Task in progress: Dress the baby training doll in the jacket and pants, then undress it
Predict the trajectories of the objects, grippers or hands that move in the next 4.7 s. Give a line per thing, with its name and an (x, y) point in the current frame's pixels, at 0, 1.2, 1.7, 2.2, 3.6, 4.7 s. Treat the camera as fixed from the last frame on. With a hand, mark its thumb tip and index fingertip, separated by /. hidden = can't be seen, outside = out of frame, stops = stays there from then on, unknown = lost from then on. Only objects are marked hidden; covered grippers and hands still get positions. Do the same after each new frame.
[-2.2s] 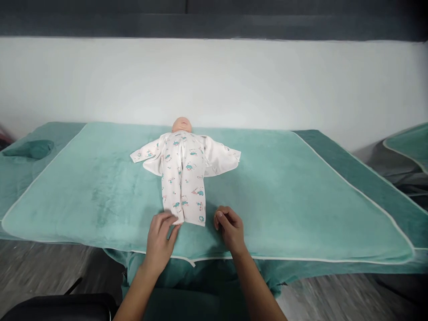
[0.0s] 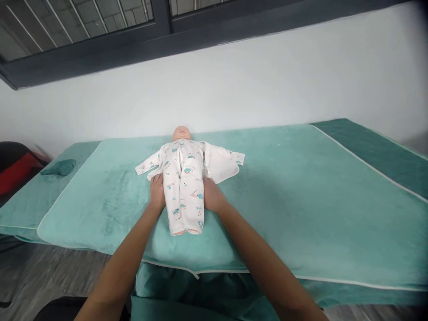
white printed baby jacket: (184, 150) (184, 157) (181, 162) (181, 162) (182, 166) (185, 168)
white printed baby pants: (184, 193) (183, 205) stops
left hand: (171, 181)/(171, 178) (153, 179)/(151, 173) (153, 176)/(153, 174) (147, 168)/(148, 169) (164, 191)/(167, 192) (152, 179)/(152, 172)
right hand: (192, 191)/(190, 186) (226, 175)/(229, 176) (187, 186)/(186, 186) (187, 152)/(194, 162) (172, 146)/(173, 149) (186, 146)/(185, 142)

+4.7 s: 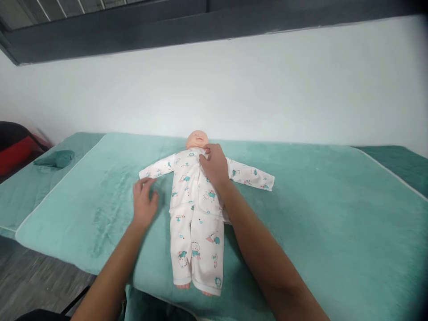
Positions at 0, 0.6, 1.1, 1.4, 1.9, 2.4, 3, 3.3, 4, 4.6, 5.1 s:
left hand: (157, 190)/(158, 181) (138, 173)/(140, 163) (132, 166)/(133, 165) (137, 169)/(136, 166) (135, 171)/(135, 166) (189, 148)/(192, 148) (195, 146)/(198, 150) (197, 147)/(199, 150) (195, 148)/(200, 145) (197, 153)/(198, 144) (196, 153)/(198, 148)
right hand: (204, 156)/(203, 150) (195, 192)/(191, 196) (262, 177)/(269, 176) (269, 168)/(271, 164) (249, 165)/(251, 157) (199, 154)/(207, 158) (202, 145)/(203, 149) (201, 148)/(201, 151) (198, 153)/(200, 151) stops

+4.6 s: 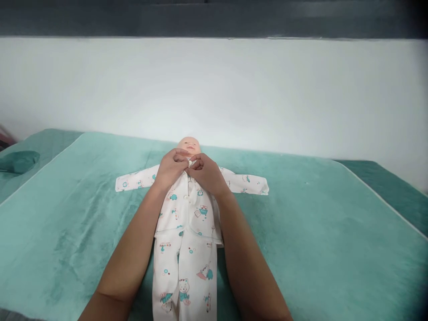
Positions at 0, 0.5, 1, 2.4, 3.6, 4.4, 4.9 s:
left hand: (188, 165)/(189, 155) (186, 165)/(189, 159) (183, 175)/(186, 175) (192, 178)/(190, 173) (185, 202)/(183, 203) (190, 202)/(186, 201) (191, 201)/(186, 201)
right hand: (187, 170)/(190, 163) (189, 168)/(192, 163) (188, 185)/(190, 178) (189, 182)/(192, 181) (195, 206)/(194, 207) (190, 200)/(196, 204) (189, 200)/(194, 202)

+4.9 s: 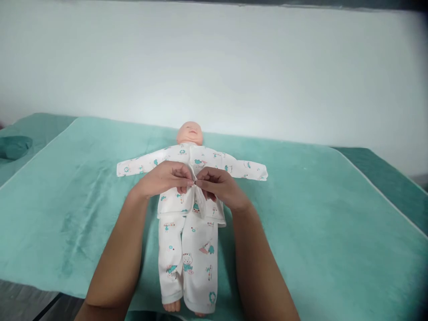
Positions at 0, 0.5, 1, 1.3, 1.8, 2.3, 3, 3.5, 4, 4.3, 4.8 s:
left hand: (195, 182)/(190, 184) (195, 184)/(189, 183) (196, 185)/(191, 181) (194, 188)/(188, 182) (193, 192)/(188, 184) (194, 190)/(191, 185) (191, 196)/(189, 193) (168, 186)/(169, 189) (157, 218)/(159, 215) (132, 197)/(130, 182) (118, 169)/(121, 159)
right hand: (194, 182)/(198, 185) (194, 177)/(198, 188) (189, 192)/(195, 183) (190, 192)/(193, 183) (192, 189)/(196, 186) (192, 188)/(195, 185) (197, 189)/(194, 186) (190, 205)/(193, 213) (213, 220)/(211, 225) (249, 190)/(248, 190) (259, 174)/(261, 169)

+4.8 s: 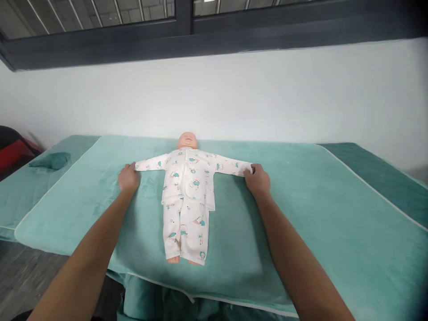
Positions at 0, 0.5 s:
right hand: (246, 170)/(249, 166) (242, 177)/(241, 173)

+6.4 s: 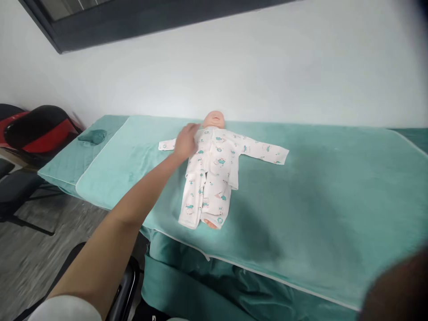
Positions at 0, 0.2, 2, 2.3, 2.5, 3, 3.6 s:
white printed baby jacket: (211, 151) (213, 152) (204, 169) stops
crumpled white baby clothes: hidden hidden outside (85, 315) (121, 281) (190, 200) (299, 172)
left hand: (191, 138)/(200, 127) (210, 135)/(222, 129) (86, 310)/(90, 294) unknown

